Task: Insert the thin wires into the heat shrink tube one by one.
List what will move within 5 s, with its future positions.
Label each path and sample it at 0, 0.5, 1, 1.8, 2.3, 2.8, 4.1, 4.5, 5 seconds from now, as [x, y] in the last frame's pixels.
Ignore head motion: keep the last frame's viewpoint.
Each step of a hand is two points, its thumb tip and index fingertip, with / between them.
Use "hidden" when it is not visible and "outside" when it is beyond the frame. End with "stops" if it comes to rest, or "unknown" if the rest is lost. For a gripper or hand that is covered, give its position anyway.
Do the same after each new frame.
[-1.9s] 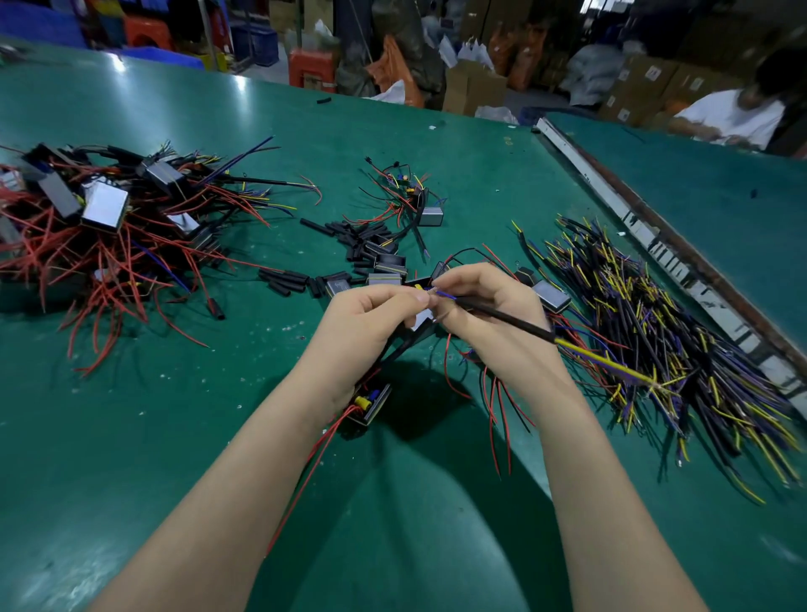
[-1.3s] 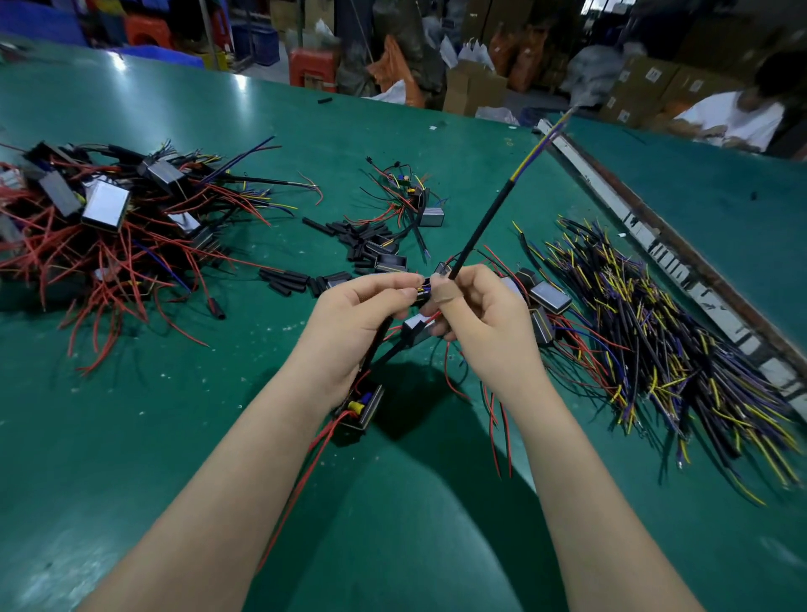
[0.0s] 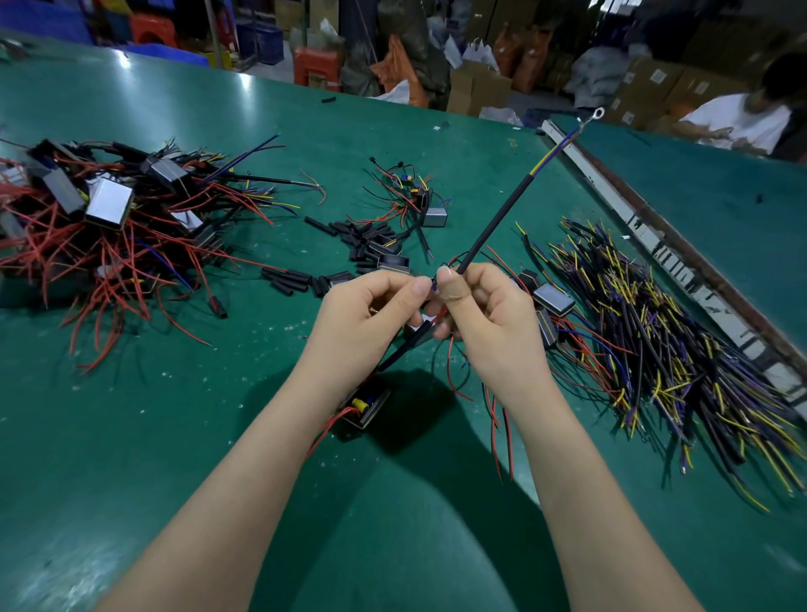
black sleeved cable with yellow and purple wires: [507, 207] [500, 215] [507, 212] [503, 215] [501, 203] [516, 207] [549, 311] [547, 333] [550, 276]
small modules with red wires and black tubes: [364, 404] [362, 412] [365, 408] [359, 411] [359, 410] [363, 407] [374, 413] [375, 424] [383, 428]
left hand: [425, 280]/[434, 296] [415, 278]/[419, 295] [421, 287]/[430, 293] [412, 292]/[422, 294] [415, 292]/[424, 297] [420, 292]/[430, 294] [420, 290]/[422, 310] [417, 299]/[410, 316] [423, 297]/[419, 314]
right hand: [439, 270]/[439, 292] [437, 270]/[436, 297] [443, 270]/[441, 296] [431, 280]/[427, 288] [429, 289]/[419, 281] [437, 285]/[420, 281] [437, 283]/[426, 280] [430, 292]/[418, 288] [428, 278]/[421, 286]

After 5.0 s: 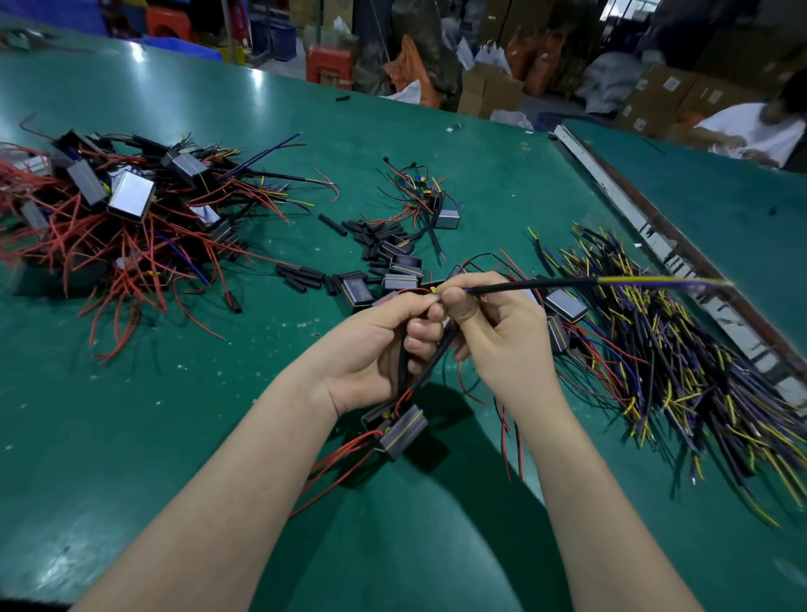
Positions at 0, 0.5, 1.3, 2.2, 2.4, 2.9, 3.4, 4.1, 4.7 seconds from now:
black sleeved cable with yellow and purple wires: [570, 283] [560, 240] [556, 267] [533, 229] [562, 262] [537, 272] [535, 251] [559, 267] [549, 261]
small modules with red wires and black tubes: [397, 428] [393, 404] [366, 402] [302, 392] [296, 400] [294, 396] [319, 364] [367, 381] [367, 399]
left hand: [441, 299]/[437, 316] [443, 321]/[441, 336] [440, 305]/[436, 305] [458, 316]/[445, 312] [442, 300]/[438, 305] [440, 312]/[433, 307] [446, 303]/[443, 302] [416, 299]/[414, 333] [443, 297]/[449, 307]
right hand: [447, 281]/[440, 288] [470, 275]/[464, 281] [464, 277]/[450, 288] [468, 276]/[453, 278] [465, 272]/[460, 271] [453, 294]/[447, 299] [464, 284]/[465, 277] [486, 266]/[485, 267] [473, 281]/[483, 280]

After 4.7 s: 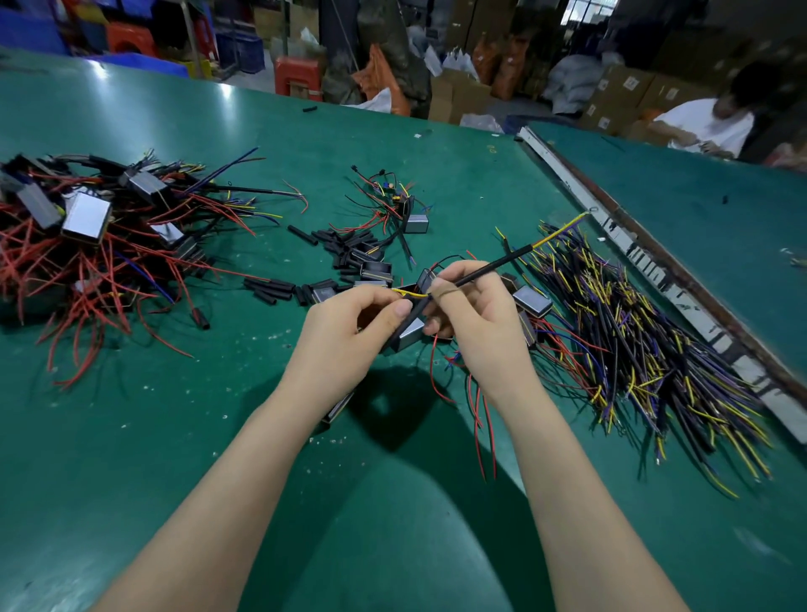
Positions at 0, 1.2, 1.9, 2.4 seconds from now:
black sleeved cable with yellow and purple wires: [504, 260] [498, 265] [525, 271] [382, 220]
small modules with red wires and black tubes: [335, 406] [328, 411] [366, 390] [257, 312]
left hand: [407, 301]/[412, 310] [393, 313]/[395, 333] [386, 361]/[388, 354] [276, 246]/[284, 252]
right hand: [435, 283]/[443, 282] [425, 290]/[436, 282] [465, 270]/[472, 265] [391, 263]/[371, 259]

